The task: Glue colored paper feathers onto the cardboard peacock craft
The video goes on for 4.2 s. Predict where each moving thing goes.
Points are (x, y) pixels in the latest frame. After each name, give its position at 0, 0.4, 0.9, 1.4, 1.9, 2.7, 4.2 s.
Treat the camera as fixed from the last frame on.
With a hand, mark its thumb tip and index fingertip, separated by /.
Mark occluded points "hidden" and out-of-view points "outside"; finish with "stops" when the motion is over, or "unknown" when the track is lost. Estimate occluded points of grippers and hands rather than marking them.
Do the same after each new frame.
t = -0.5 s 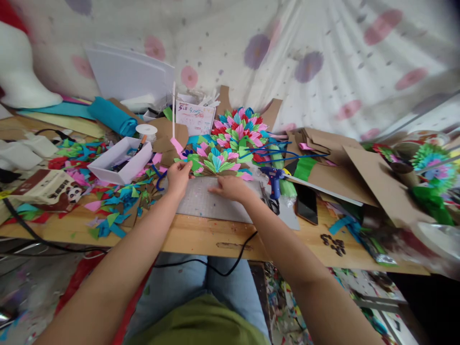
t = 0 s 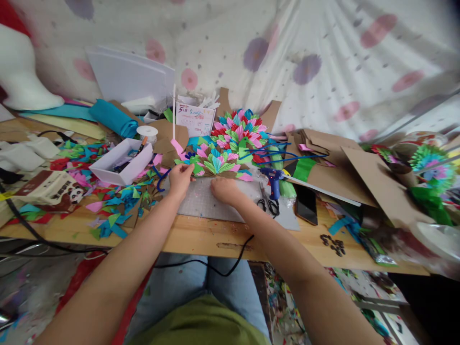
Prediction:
right hand: (215, 185)/(214, 186) (214, 166)/(218, 175) (200, 169)/(205, 175) (198, 168)/(206, 175) (199, 168)/(208, 172) (211, 181)/(200, 170) (212, 184)/(199, 169)

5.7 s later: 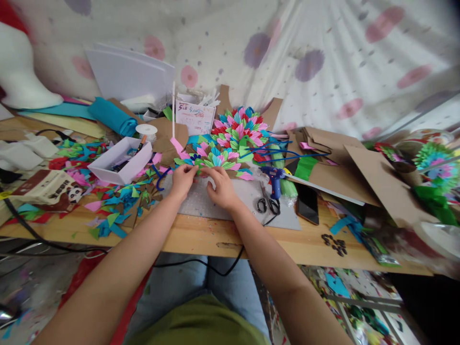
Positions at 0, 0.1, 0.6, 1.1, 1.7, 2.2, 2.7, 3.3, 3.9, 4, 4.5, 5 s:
green paper peacock body with blue crest: (200, 167) (200, 167) (200, 167) (200, 167) (201, 168) (201, 168) (201, 168) (205, 165) (214, 170) (214, 170) (219, 162) (226, 161)
left hand: (200, 164)/(198, 171) (200, 164)/(198, 171) (200, 164)/(197, 171) (200, 165)/(197, 170) (199, 165)/(197, 170) (201, 164)/(197, 171) (200, 163)/(197, 171) (203, 165)/(200, 168) (209, 173)/(207, 175) (208, 172)/(207, 174) (220, 178)/(217, 175) (202, 163)/(199, 170)
right hand: (211, 185)/(197, 169) (210, 186)/(196, 170) (214, 182)/(201, 165) (212, 185)/(198, 169) (218, 183)/(205, 165) (217, 184)/(205, 165) (217, 184)/(205, 166) (225, 172)/(227, 167) (216, 177)/(215, 178) (216, 178)/(216, 179) (220, 169)/(220, 171) (224, 168)/(225, 171)

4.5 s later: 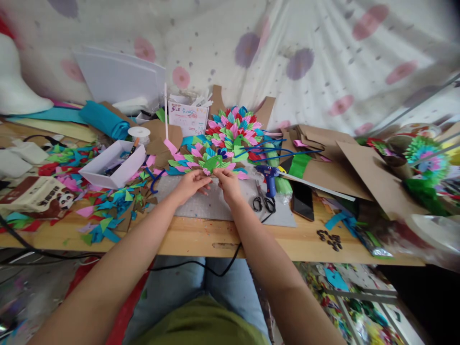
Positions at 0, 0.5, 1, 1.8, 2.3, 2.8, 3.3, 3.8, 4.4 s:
green paper peacock body with blue crest: (213, 163) (219, 162) (217, 162) (220, 159) (222, 157) (214, 164) stops
left hand: (214, 178)/(211, 176) (195, 165)/(193, 171) (198, 165)/(192, 161) (209, 171)/(209, 175) (196, 167)/(189, 166) (202, 164)/(196, 169) (210, 169)/(208, 162) stops
right hand: (213, 169)/(214, 172) (218, 169)/(219, 171) (216, 169)/(218, 171) (219, 167)/(219, 170) (224, 163)/(225, 165) (219, 170)/(218, 172) stops

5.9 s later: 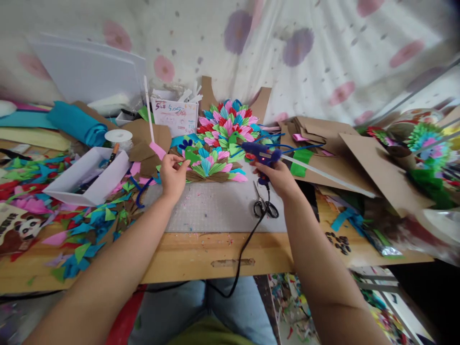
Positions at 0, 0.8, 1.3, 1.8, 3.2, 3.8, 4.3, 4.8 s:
blue hot glue gun: (264, 156) (230, 172) (228, 173) (232, 173) (228, 173) (230, 172) (234, 171) (267, 164)
right hand: (259, 163)/(258, 164) (224, 178)/(232, 184) (222, 179)/(229, 181) (226, 179)/(236, 183) (222, 180)/(232, 183) (224, 179)/(235, 182) (227, 177)/(236, 181) (259, 167)/(261, 173)

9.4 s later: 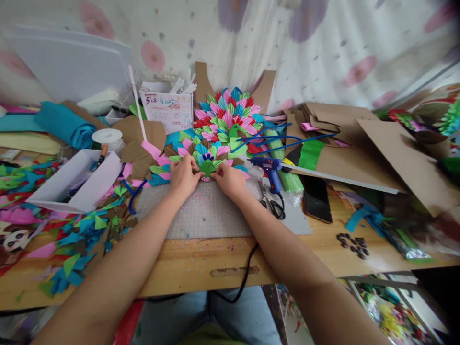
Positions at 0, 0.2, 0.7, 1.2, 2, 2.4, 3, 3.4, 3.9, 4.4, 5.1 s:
left hand: (202, 173)/(195, 166) (202, 173)/(196, 167) (202, 173)/(197, 168) (202, 173)/(195, 169) (202, 174)/(195, 168) (202, 173)/(195, 169) (202, 173)/(196, 170) (202, 173)/(195, 169) (202, 174)/(197, 170) (197, 168)/(194, 167) (192, 168)/(189, 162)

